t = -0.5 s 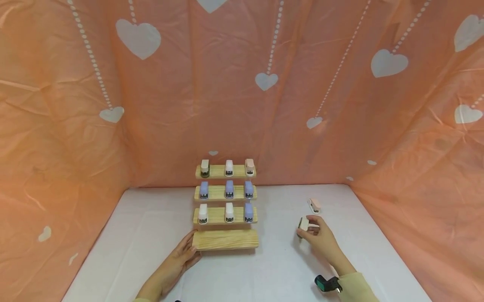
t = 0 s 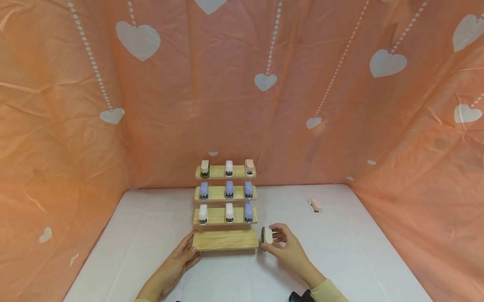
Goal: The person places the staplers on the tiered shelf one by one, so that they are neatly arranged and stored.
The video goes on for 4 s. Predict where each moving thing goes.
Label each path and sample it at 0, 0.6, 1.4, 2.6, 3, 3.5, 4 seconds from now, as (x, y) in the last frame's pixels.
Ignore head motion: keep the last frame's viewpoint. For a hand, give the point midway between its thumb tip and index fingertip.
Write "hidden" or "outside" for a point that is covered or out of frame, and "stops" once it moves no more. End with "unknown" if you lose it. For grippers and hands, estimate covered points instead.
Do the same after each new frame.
cream and green mini stapler: (267, 235) (238, 241) (208, 238) (202, 239) stops
right hand: (263, 236) (233, 243) (202, 239) (202, 242) (225, 242) (258, 237) (283, 214)

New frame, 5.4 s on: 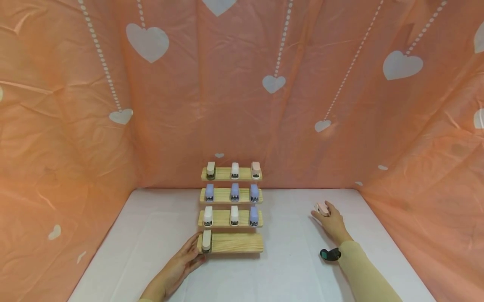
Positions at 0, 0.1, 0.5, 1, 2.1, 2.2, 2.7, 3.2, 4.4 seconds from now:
pink mini stapler: (323, 209) (323, 209) (323, 208) (321, 207) (297, 225) (292, 227) (275, 235) (256, 244) (233, 243)
right hand: (317, 207) (316, 207) (317, 206) (317, 205) (292, 223) (287, 225) (269, 236) (251, 245) (228, 243)

